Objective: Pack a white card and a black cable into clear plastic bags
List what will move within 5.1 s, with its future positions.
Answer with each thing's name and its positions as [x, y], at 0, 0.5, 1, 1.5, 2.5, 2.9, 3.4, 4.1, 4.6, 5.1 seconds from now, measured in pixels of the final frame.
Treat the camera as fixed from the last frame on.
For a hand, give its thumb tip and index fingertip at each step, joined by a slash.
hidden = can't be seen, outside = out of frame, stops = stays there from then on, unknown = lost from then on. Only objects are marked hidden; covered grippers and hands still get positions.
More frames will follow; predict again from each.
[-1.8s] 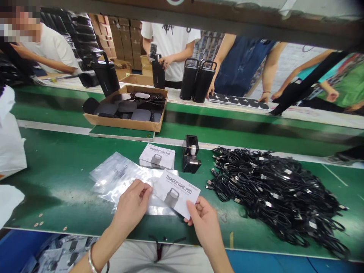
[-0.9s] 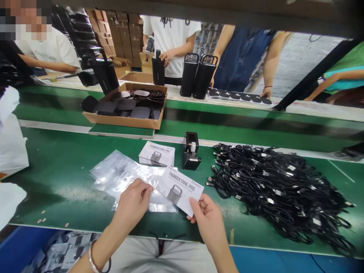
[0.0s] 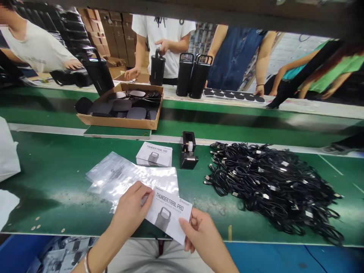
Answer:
white printed card: [168, 215] [156, 203] [136, 190] [132, 190] [132, 182] [124, 188] [135, 171] [152, 215] [161, 193] [160, 197]
clear plastic bag: [139, 190] [141, 191] [136, 191] [128, 190] [130, 188] [125, 191] [134, 189] [156, 213] [161, 187] [159, 192]
coiled black cable: hidden hidden hidden [211, 173] [160, 187] [140, 194] [145, 204] [156, 225] [169, 196] [165, 200]
left hand: [152, 193]/[152, 197] [158, 197]/[156, 201] [164, 192]/[161, 201] [159, 187]/[159, 192] [148, 185]/[151, 190] [151, 185]/[153, 192] [112, 190]/[138, 160] [157, 202]/[156, 204] [151, 174]/[154, 177] [147, 178]/[150, 178]
right hand: [177, 217]/[176, 219] [164, 209]/[163, 216] [187, 181]/[186, 185] [211, 180]/[204, 177] [167, 186]/[165, 182] [151, 186]/[151, 199] [117, 210]/[130, 203] [185, 219]/[185, 215] [176, 170]/[177, 181] [178, 177]/[170, 178]

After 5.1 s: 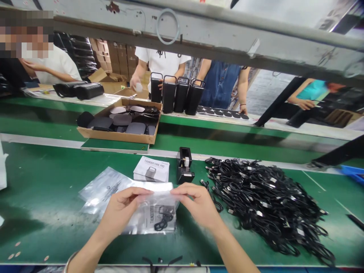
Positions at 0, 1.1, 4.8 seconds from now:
white printed card: [159, 215] [155, 207] hidden
coiled black cable: [164, 218] [162, 211] hidden
left hand: [147, 195]/[149, 195] [153, 191]/[153, 193] [125, 204]/[128, 191]
right hand: [177, 194]/[169, 195] [186, 184]/[186, 192] [169, 206]/[159, 202]

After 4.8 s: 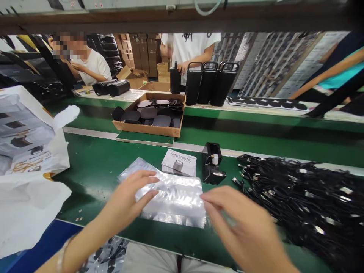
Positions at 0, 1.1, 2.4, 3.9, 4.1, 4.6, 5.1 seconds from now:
white printed card: hidden hidden [215, 206] [202, 219] [201, 218] [196, 204] [195, 205]
clear plastic bag: [171, 197] [167, 196] [164, 196] [165, 195] [165, 193] [164, 194] [163, 194]
left hand: [158, 193]/[160, 181] [165, 192]/[166, 201] [175, 193]/[175, 195] [183, 208]/[181, 207] [183, 205]/[183, 210] [174, 196]/[179, 190] [178, 210]/[181, 189]
right hand: [206, 203]/[194, 197] [174, 198]/[171, 204] [229, 216]/[228, 221] [217, 224]/[222, 237] [217, 221]/[217, 232] [215, 205]/[216, 211] [213, 205]/[214, 212]

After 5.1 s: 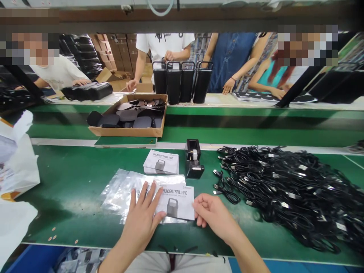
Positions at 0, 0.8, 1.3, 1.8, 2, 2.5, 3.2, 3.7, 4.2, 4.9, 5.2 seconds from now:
white printed card: [176, 202] [173, 209] [167, 214] [167, 204] [166, 192] [154, 196] [154, 194] [148, 198] [148, 196] [146, 196] [145, 198]
clear plastic bag: [145, 197] [142, 207] [146, 208] [153, 202] [154, 197] [149, 203] [148, 202] [142, 204] stops
coiled black cable: hidden hidden hidden hidden hidden hidden hidden hidden [218, 179] [178, 200] [173, 204]
left hand: [162, 210]/[164, 189] [159, 192]/[160, 197] [173, 198]/[172, 199] [175, 188]/[179, 180] [170, 188]/[162, 188] [168, 204]/[167, 214] [168, 213]/[167, 224] [168, 202]/[164, 210] [171, 202]/[169, 207] [166, 200]/[166, 207] [165, 199]/[165, 206]
right hand: [193, 200]/[195, 206] [193, 205]/[196, 212] [187, 209]/[188, 216] [174, 204]/[173, 210] [176, 196]/[181, 205] [166, 211]/[175, 216] [163, 209]/[166, 212] [202, 192]/[196, 191] [213, 184]/[209, 189] [179, 199]/[179, 208] [177, 207]/[175, 209]

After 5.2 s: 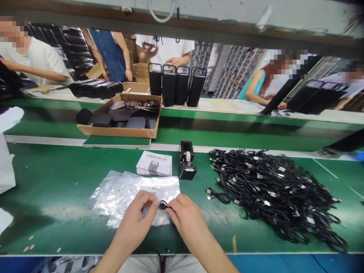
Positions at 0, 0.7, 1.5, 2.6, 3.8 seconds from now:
white printed card: [138, 200] [139, 201] [143, 233] [154, 211] [157, 204]
clear plastic bag: [134, 205] [136, 204] [146, 239] [156, 211] [159, 208]
coiled black cable: [166, 206] [156, 207] [141, 253] [151, 225] [163, 216]
left hand: [158, 201]/[158, 208] [161, 198]/[161, 208] [152, 220]/[153, 219] [139, 186]/[142, 188] [154, 192]/[153, 199]
right hand: [170, 208]/[168, 211] [167, 200]/[159, 210] [153, 234]/[164, 226] [173, 199]/[176, 174] [188, 162]/[189, 169]

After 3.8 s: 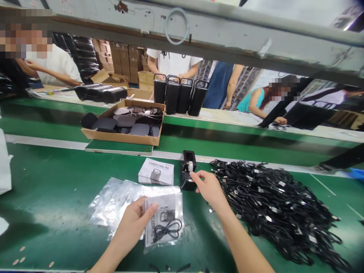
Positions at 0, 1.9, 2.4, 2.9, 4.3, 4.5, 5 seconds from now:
white printed card: hidden hidden hidden [203, 213] [190, 220] [190, 222] [184, 233]
clear plastic bag: hidden [144, 210] [148, 209] [152, 208] [150, 214] [148, 212] [143, 212]
left hand: [159, 203]/[156, 210] [152, 249]/[161, 226] unknown

